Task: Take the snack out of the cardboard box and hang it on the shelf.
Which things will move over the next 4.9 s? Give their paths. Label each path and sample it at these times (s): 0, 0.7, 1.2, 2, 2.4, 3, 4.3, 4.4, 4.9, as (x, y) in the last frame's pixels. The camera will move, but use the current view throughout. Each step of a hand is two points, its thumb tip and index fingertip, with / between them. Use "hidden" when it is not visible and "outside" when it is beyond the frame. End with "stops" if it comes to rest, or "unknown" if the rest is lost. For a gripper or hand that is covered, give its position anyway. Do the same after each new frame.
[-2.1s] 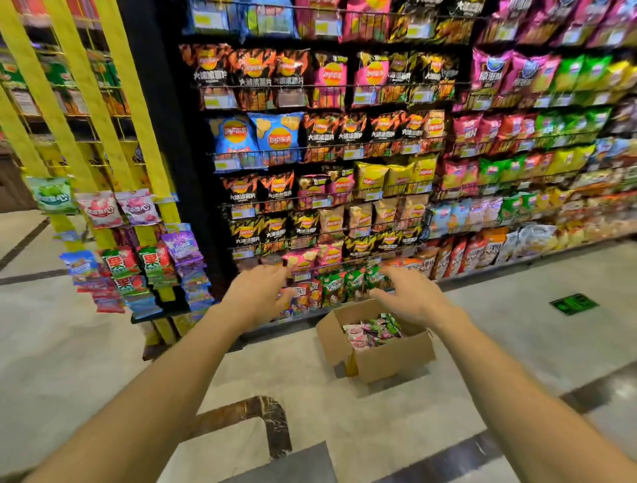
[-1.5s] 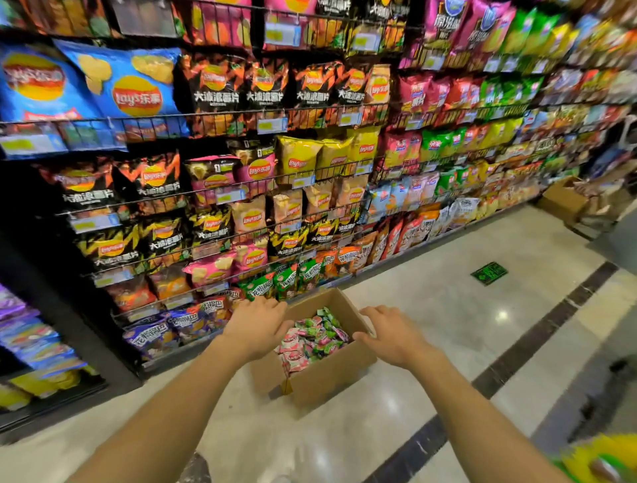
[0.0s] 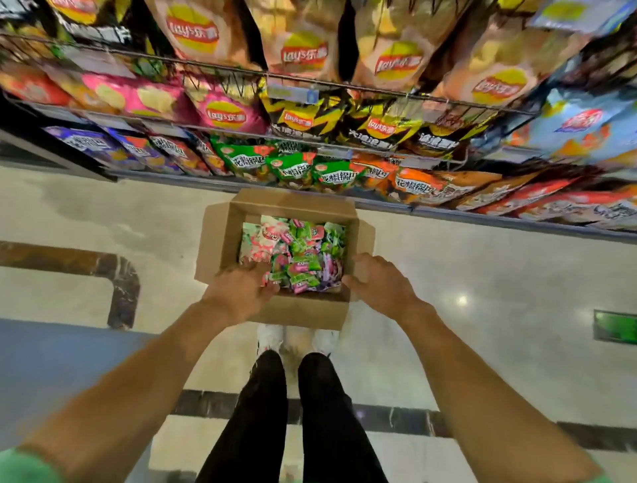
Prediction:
green and pink guava candy bag: (280, 269) (280, 269) (280, 269) (278, 275) (271, 257) (281, 240) hidden hidden hidden
green and pink guava candy bag: (305, 263) (305, 263) (305, 263) (311, 267) (311, 258) (315, 245) hidden hidden hidden
left hand: (276, 281)/(268, 266) (273, 263)/(266, 257) (278, 255)/(274, 247) (278, 270)/(272, 264) (268, 254)/(270, 248) (283, 244)/(280, 227) unknown
right hand: (344, 273)/(353, 258) (317, 262)/(325, 252) (310, 254)/(317, 250) (309, 263)/(315, 258) (313, 261)/(314, 248) (319, 244)/(316, 231) unknown

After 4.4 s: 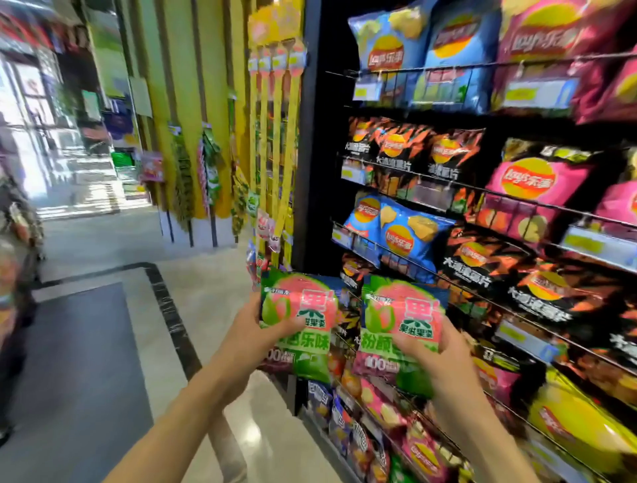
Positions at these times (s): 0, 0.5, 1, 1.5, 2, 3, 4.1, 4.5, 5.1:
green and pink guava candy bag: (298, 325) (187, 282) (204, 250) (246, 223) (271, 227) (268, 232) (277, 237) (276, 237) (274, 244)
green and pink guava candy bag: (400, 334) (248, 282) (247, 238) (271, 207) (285, 210) (270, 217) (278, 222) stops
left hand: (306, 324)/(294, 297) (194, 279)/(189, 265) (209, 249)/(207, 239) (249, 218)/(249, 214) (276, 222)/(279, 220) (273, 213)/(274, 230) (279, 215)/(286, 229) (282, 221)/(280, 228) (279, 230)/(280, 229)
right hand: (391, 335)/(403, 305) (251, 283)/(263, 269) (252, 241)/(263, 232) (277, 214)/(283, 205) (292, 218)/(300, 213) (279, 225)/(286, 220) (285, 229)/(293, 226) stops

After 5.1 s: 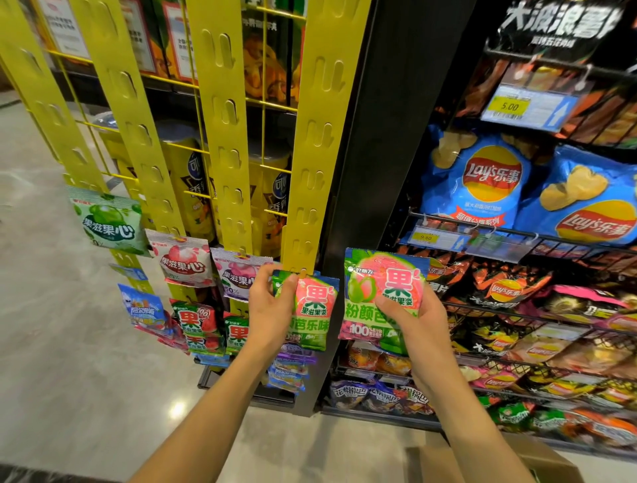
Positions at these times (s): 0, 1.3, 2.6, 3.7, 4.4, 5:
green and pink guava candy bag: (304, 309) (299, 321) (305, 324) (305, 324) hidden hidden
green and pink guava candy bag: (383, 300) (327, 286) (317, 297) (308, 282) stops
left hand: (293, 273)/(290, 267) (289, 273)/(307, 283) (288, 274)/(308, 282) (352, 408)/(330, 357) outside/(552, 429) outside/(614, 437)
right hand: (376, 297)/(383, 277) (324, 273)/(326, 257) (310, 291)/(336, 303) (486, 398)/(486, 354) outside outside

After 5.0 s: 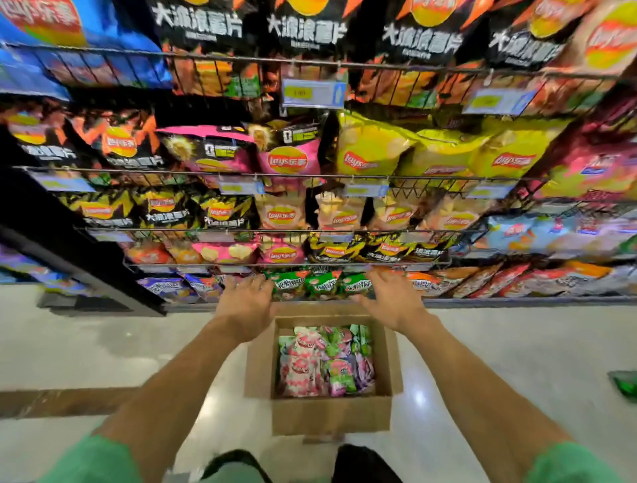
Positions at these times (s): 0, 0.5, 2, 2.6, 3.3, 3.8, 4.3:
green and pink guava candy bag: (335, 349) (335, 349) (328, 353) (308, 329) (40, 349) hidden hidden
green and pink guava candy bag: (341, 376) (341, 376) (354, 369) (347, 329) (197, 261) outside outside
left hand: (280, 300)/(271, 278) (330, 329)/(316, 311) (327, 356)/(321, 353) (306, 344)/(306, 329) (70, 307)/(84, 304) outside outside
right hand: (353, 293)/(367, 271) (380, 319)/(387, 305) (351, 370)/(353, 367) (346, 335)/(344, 323) (188, 265)/(181, 238) outside outside

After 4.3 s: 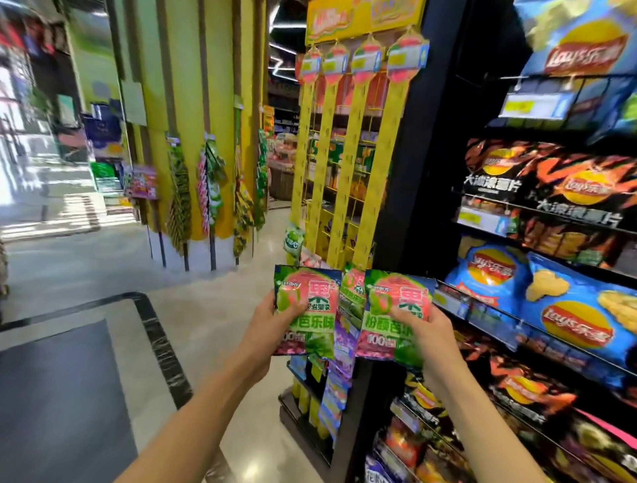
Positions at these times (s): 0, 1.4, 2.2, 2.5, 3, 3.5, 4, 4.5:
green and pink guava candy bag: (306, 312) (360, 264) (357, 275) (359, 272) (361, 276) (353, 284) stops
green and pink guava candy bag: (396, 318) (380, 260) (372, 264) (370, 265) (369, 261) (366, 249) (362, 240) (362, 255)
left hand: (308, 301)/(303, 291) (360, 244)/(354, 250) (357, 257)/(348, 263) (358, 258)/(345, 265) (352, 271)/(352, 270) (340, 260)/(344, 260) (327, 247)/(331, 245) (330, 251)/(335, 249)
right hand: (390, 306)/(394, 297) (385, 262)/(392, 257) (377, 264)/(385, 260) (374, 264)/(383, 260) (374, 257)/(380, 253) (372, 245)/(378, 240) (367, 234)/(377, 236) (367, 249)/(376, 253)

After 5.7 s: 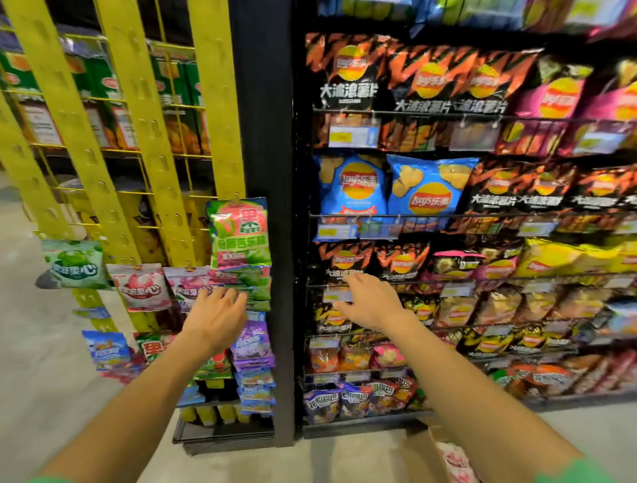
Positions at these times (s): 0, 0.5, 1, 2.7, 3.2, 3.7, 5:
green and pink guava candy bag: hidden (484, 454) (484, 454) (484, 454) (484, 454) (486, 456) (521, 433)
left hand: (244, 314)/(240, 291) (437, 322)/(420, 293) (498, 322)/(476, 300) (494, 468)/(477, 455) (473, 472)/(460, 460) (476, 472)/(462, 461) (490, 448)/(476, 442)
right hand: (333, 300)/(344, 275) (541, 340)/(540, 309) (596, 336)/(591, 312) (517, 464)/(515, 453) (488, 449)/(492, 458) (491, 458)/(497, 460) (517, 424)/(510, 428)

